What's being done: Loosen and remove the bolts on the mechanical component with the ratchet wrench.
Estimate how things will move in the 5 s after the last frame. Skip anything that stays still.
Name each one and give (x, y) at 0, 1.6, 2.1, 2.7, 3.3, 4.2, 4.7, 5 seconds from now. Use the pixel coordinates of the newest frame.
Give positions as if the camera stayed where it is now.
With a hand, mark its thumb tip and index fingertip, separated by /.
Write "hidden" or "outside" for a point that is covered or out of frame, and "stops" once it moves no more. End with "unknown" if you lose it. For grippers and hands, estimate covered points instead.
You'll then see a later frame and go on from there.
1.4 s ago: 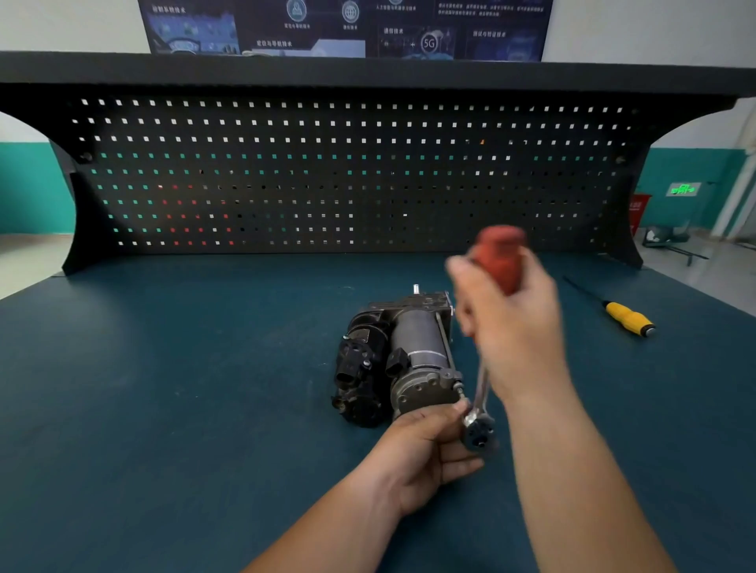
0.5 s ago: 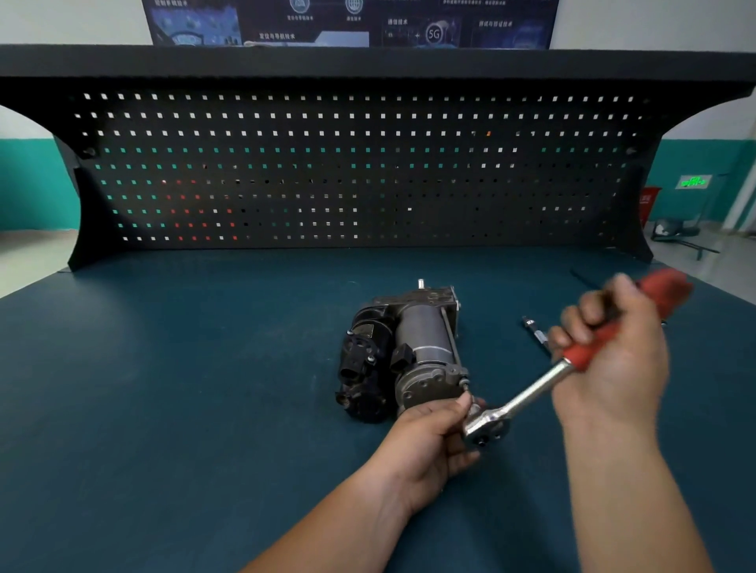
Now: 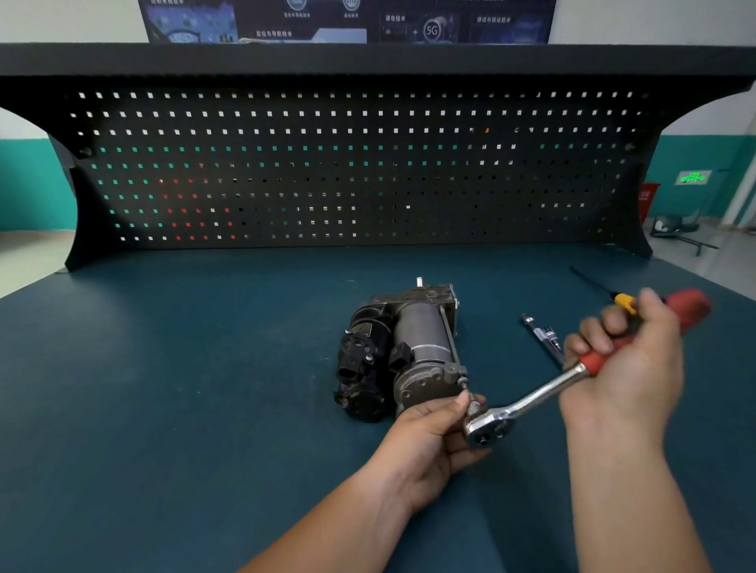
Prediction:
red-handled ratchet wrench: (584, 367) (589, 406) (496, 287) (424, 285) (590, 399) (496, 334) (589, 389) (590, 393)
left hand: (476, 399)/(491, 410) (472, 395)/(490, 407) (478, 409)/(494, 415) (464, 420)/(479, 405) (473, 401)/(492, 409) stops
right hand: (632, 294)/(635, 308) (663, 351)/(654, 370) (448, 245)/(461, 258) (374, 277)/(393, 282) (670, 338)/(657, 356) (469, 247)/(478, 256) (662, 323)/(654, 341) (667, 334)/(659, 351)

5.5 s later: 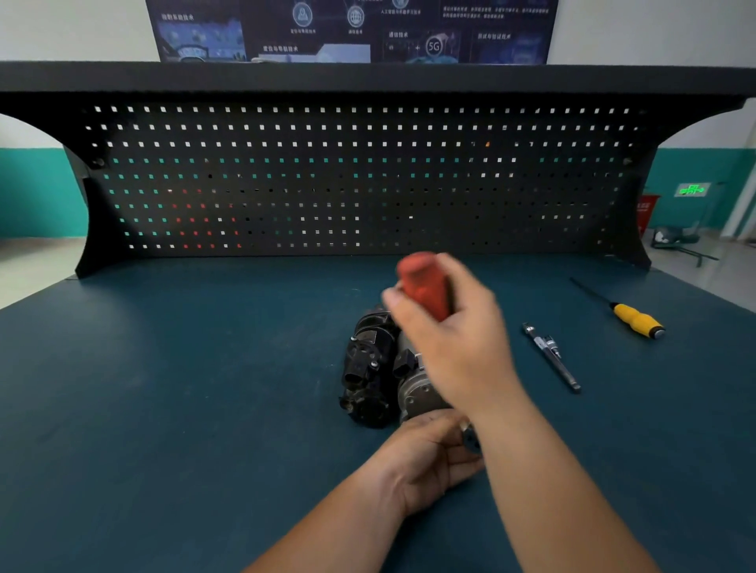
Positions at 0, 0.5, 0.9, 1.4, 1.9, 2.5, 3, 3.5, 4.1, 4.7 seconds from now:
red-handled ratchet wrench: (430, 298) (528, 350) (578, 426) (514, 353) (399, 313) (578, 424) (519, 308) (465, 299) (589, 413) (379, 323)
left hand: (478, 418)/(488, 420) (476, 407)/(494, 424) (479, 407)/(494, 420) (477, 408)/(486, 415) (459, 426)/(469, 417) (477, 413)/(494, 427) (475, 410)/(485, 422) (474, 421)/(489, 419) (475, 407)/(494, 419) (474, 423)/(485, 425)
right hand: (380, 292)/(389, 281) (530, 264)/(539, 267) (651, 388)/(640, 403) (513, 270)/(522, 273) (354, 307)/(371, 309) (655, 386)/(642, 401) (483, 270)/(490, 275) (422, 289)/(429, 284) (669, 365)/(653, 378) (339, 319)/(359, 321)

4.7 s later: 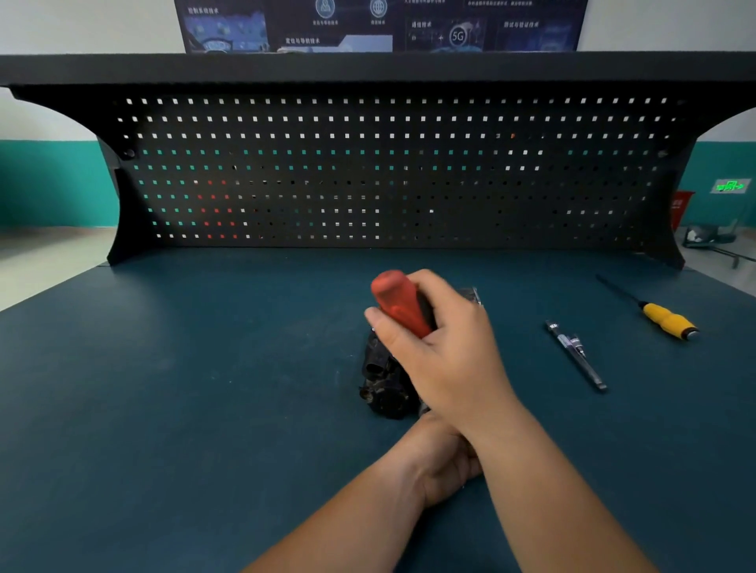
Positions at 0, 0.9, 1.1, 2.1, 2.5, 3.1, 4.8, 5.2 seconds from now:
red-handled ratchet wrench: (406, 312) (621, 412) (585, 370) (611, 425) (598, 371) (460, 305) (571, 347) (610, 423)
left hand: (496, 418)/(507, 420) (493, 398)/(518, 414) (493, 401)/(518, 415) (500, 403)/(515, 417) (499, 404)/(513, 415) (489, 424)/(503, 413) (496, 397)/(502, 415) (500, 399)/(510, 424)
right hand: (365, 307)/(386, 309) (706, 362)/(692, 382) (629, 283)/(634, 301) (667, 380)/(676, 407) (635, 291)/(650, 305) (409, 298)/(426, 296) (594, 252)/(607, 266) (686, 383)/(678, 395)

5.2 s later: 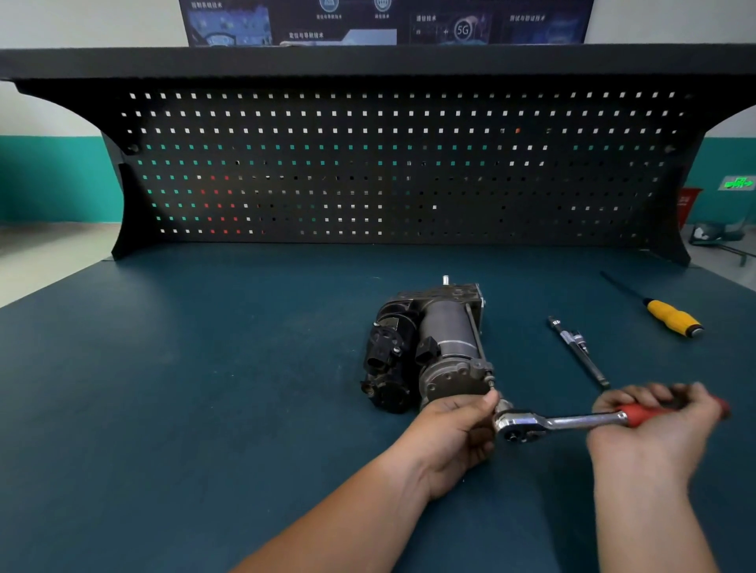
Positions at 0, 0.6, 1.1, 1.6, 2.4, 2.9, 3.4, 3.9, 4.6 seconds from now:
red-handled ratchet wrench: (612, 418) (472, 277) (554, 313) (620, 425) (430, 305) (615, 414) (574, 352) (434, 306) (618, 387)
left hand: (501, 394)/(511, 418) (498, 405)/(503, 409) (500, 401)/(506, 413) (500, 394)/(515, 414) (505, 410)/(506, 408) (503, 397)/(520, 414) (501, 397)/(512, 413) (498, 415)/(502, 409) (501, 398)/(518, 414)
right hand: (690, 379)/(681, 391) (425, 264)/(441, 267) (530, 242)/(537, 250) (703, 385)/(694, 400) (384, 297)/(396, 284) (701, 372)/(690, 387) (606, 262)/(617, 272) (389, 302)/(395, 288) (702, 319)/(691, 331)

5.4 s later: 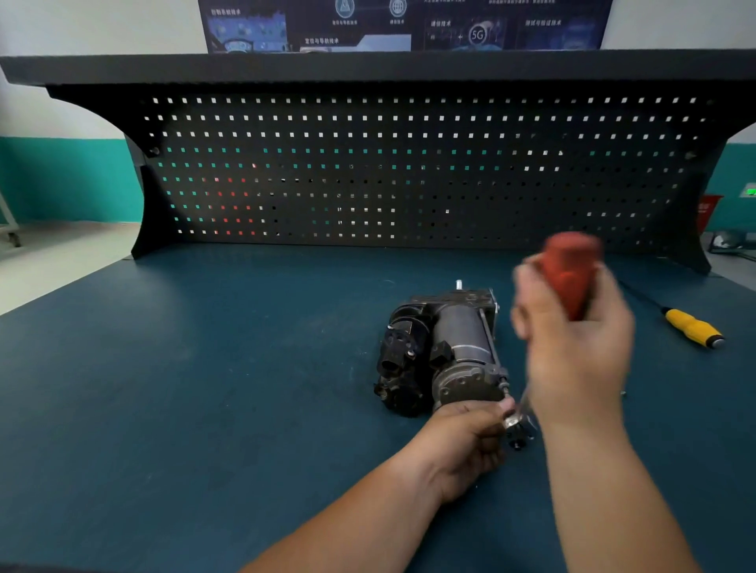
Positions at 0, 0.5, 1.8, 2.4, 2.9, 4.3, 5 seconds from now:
red-handled ratchet wrench: (562, 305) (627, 437) (637, 423) (482, 296) (572, 345) (613, 366) (581, 351)
left hand: (514, 412)/(522, 421) (517, 407)/(530, 419) (519, 401)/(538, 424) (516, 420)/(521, 421) (516, 403)/(517, 419) (515, 404)/(536, 425) (516, 401)/(526, 418)
right hand: (522, 268)/(524, 264) (710, 408)/(696, 421) (705, 375)/(704, 391) (433, 293)/(444, 289) (564, 266)/(574, 264) (642, 284)/(656, 290) (586, 265)/(598, 268)

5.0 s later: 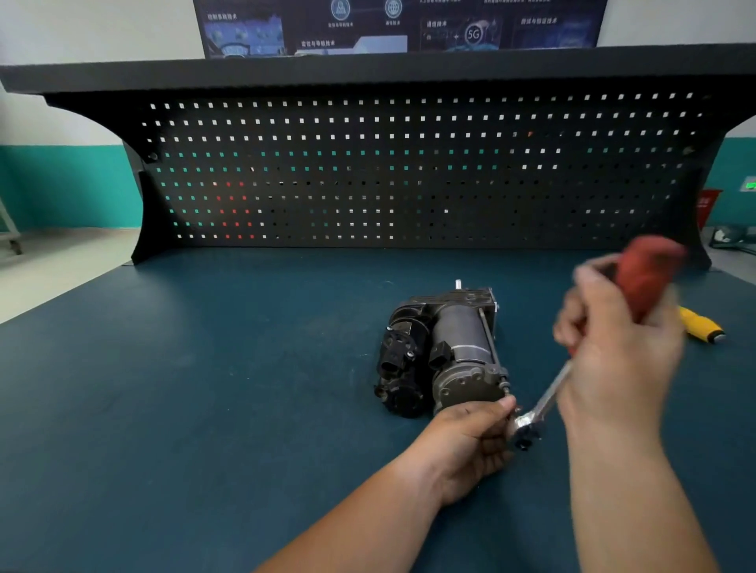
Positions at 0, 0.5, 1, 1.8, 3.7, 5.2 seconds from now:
red-handled ratchet wrench: (579, 350) (526, 296) (627, 433) (479, 297) (641, 395) (567, 351)
left hand: (517, 401)/(527, 417) (512, 419)/(523, 424) (518, 403)/(536, 419) (514, 424)/(524, 419) (513, 407)/(536, 428) (518, 406)/(527, 416)
right hand: (583, 264)/(594, 265) (472, 276)/(485, 273) (688, 395)/(691, 419) (432, 288)/(448, 288) (715, 318)/(718, 333) (567, 266)/(578, 274)

